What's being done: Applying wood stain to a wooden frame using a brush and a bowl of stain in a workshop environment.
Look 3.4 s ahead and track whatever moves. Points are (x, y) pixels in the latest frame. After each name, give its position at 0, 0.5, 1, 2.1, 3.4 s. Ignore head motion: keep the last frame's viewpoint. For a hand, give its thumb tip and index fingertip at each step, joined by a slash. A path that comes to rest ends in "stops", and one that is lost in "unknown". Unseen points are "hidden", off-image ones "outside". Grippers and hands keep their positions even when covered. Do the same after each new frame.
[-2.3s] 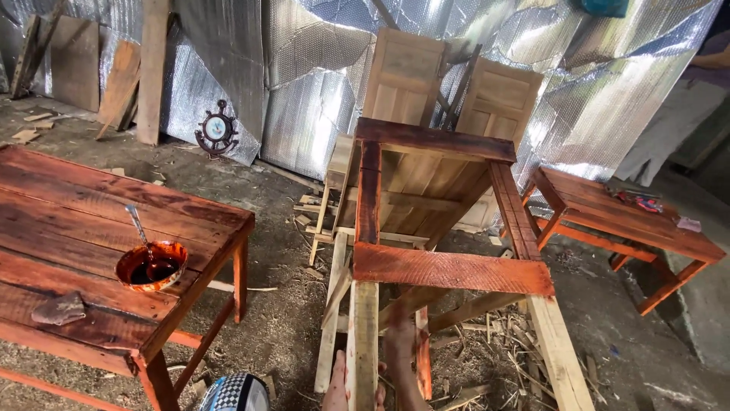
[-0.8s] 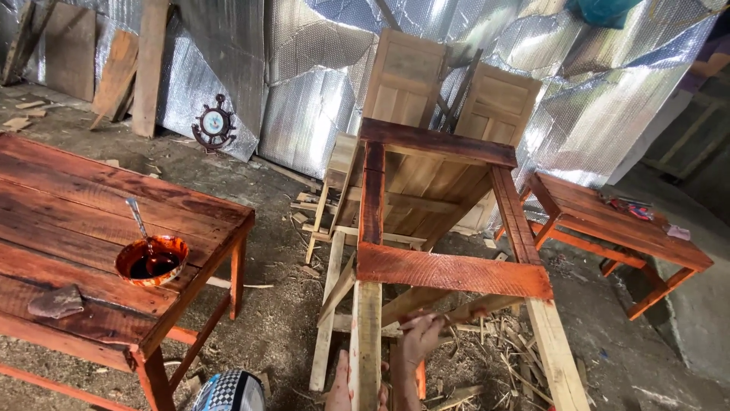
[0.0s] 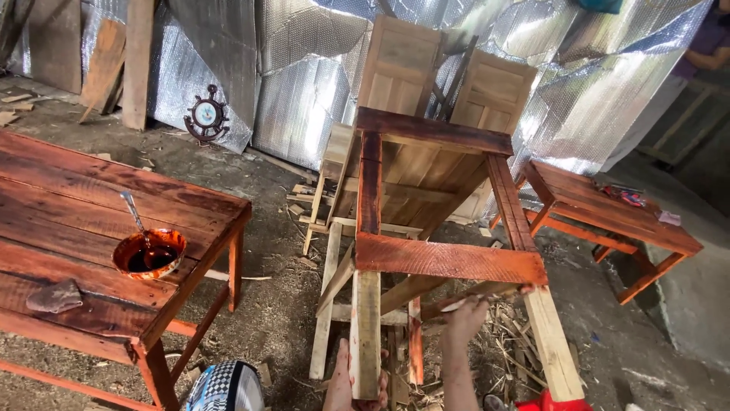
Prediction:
small thin stain brush: (479, 297) (427, 309) (386, 282) (398, 312) (398, 286)
left hand: (342, 338)/(390, 356) (344, 337)/(391, 355) (343, 336)/(384, 356) (342, 342)/(374, 348) (347, 343)/(369, 360)
right hand: (469, 299)/(461, 296) (435, 338)/(428, 329) (410, 297)/(405, 296) (422, 331)/(414, 332) (426, 299)/(426, 301)

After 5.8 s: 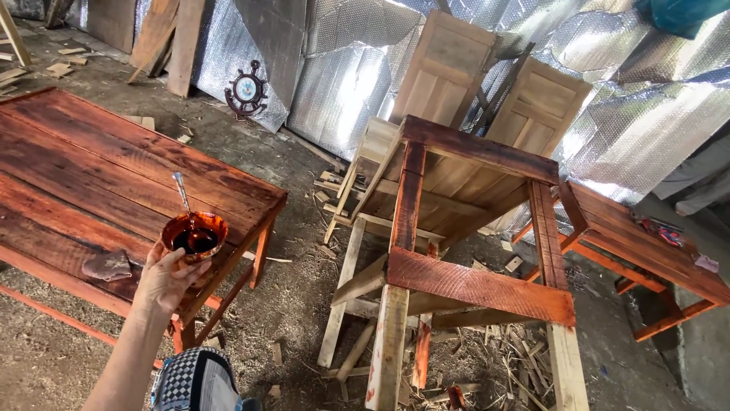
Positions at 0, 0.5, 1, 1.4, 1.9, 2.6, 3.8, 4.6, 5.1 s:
orange stain bowl with metal spoon: (194, 236) (203, 240) (299, 298) (327, 326) (336, 330) (331, 324) (319, 321) (220, 266) (180, 250)
small thin stain brush: hidden hidden (405, 352) (375, 346) (374, 354) (397, 365) (382, 349) (427, 358) (427, 361)
left hand: (184, 253)/(171, 239) (192, 257)/(181, 239) (281, 316)/(274, 284) (316, 340)/(303, 300) (327, 345)/(313, 299) (322, 336)/(308, 295) (304, 332)/(292, 299) (202, 285)/(199, 259) (168, 266)/(154, 249)

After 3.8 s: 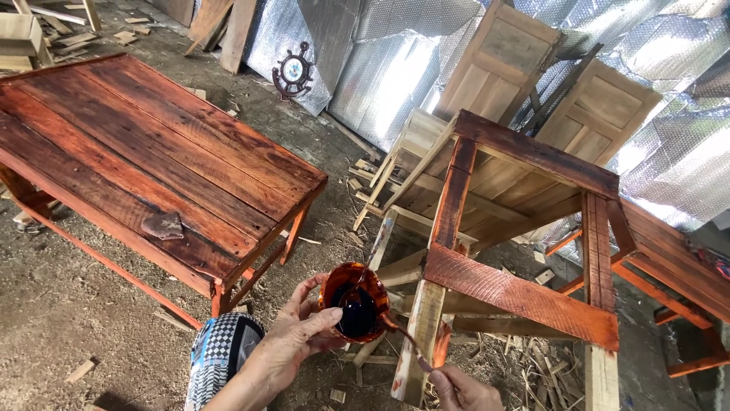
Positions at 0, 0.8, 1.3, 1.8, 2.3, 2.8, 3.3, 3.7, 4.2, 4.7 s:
orange stain bowl with metal spoon: (354, 303) (265, 237) (227, 217) stops
small thin stain brush: (408, 339) (452, 356) (452, 359) (451, 363) (451, 366) (449, 317) (454, 303) (447, 327) (434, 372) (437, 373)
left hand: (341, 311)/(330, 278) (247, 252)/(246, 228) (215, 230)/(204, 213) (193, 242)/(185, 221) (345, 303)/(351, 298) (348, 298)/(356, 299) (329, 293)/(334, 291) (342, 294)/(345, 294) (326, 292)/(333, 290) (318, 290)/(324, 288)
right hand: (435, 375)/(430, 381) (473, 392)/(465, 391) unknown

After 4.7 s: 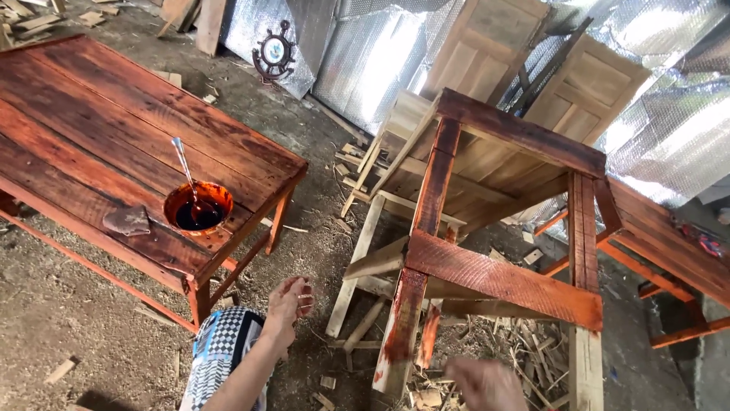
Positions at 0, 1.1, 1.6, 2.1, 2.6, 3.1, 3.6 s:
small thin stain brush: (422, 361) (429, 355) (417, 334) (398, 365) (390, 377) (392, 387) hidden
left hand: (301, 281)/(307, 279) (292, 283)/(298, 279) (368, 245)/(371, 241) (376, 262)/(383, 261) (344, 275)/(349, 275) (324, 291)/(333, 285) (313, 289)/(323, 282)
right hand: (457, 372)/(450, 370) (452, 361)/(446, 366) (410, 350)/(404, 369) (392, 377)/(392, 399) (389, 392)/(372, 392) (396, 405)/(382, 410) unknown

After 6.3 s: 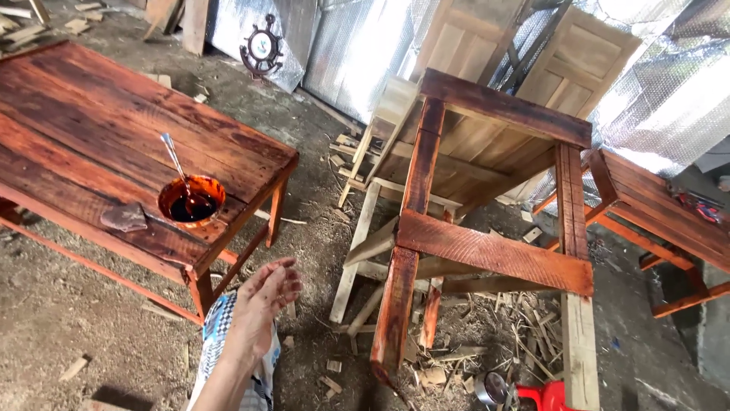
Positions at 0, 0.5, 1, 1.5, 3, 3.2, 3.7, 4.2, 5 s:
small thin stain brush: hidden (407, 386) (434, 382) (408, 379) (417, 382) (391, 347) (412, 380) (410, 345) (408, 298)
left hand: (281, 274)/(291, 266) (273, 277)/(281, 268) (292, 280)/(304, 278) (303, 282)/(312, 275) (302, 278)/(312, 272) (305, 279)/(313, 273) (297, 277)/(305, 269) (302, 277)/(313, 269) (307, 276)/(317, 270)

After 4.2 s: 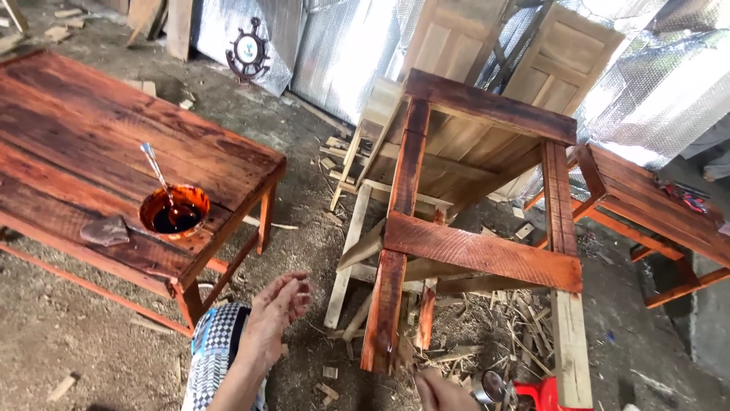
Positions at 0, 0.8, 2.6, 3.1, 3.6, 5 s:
small thin stain brush: (404, 349) (401, 301) hidden (402, 344) hidden (420, 299)
left hand: (291, 284)/(303, 276) (297, 283)/(307, 277) (313, 296)/(324, 288) (326, 298)/(334, 292) stops

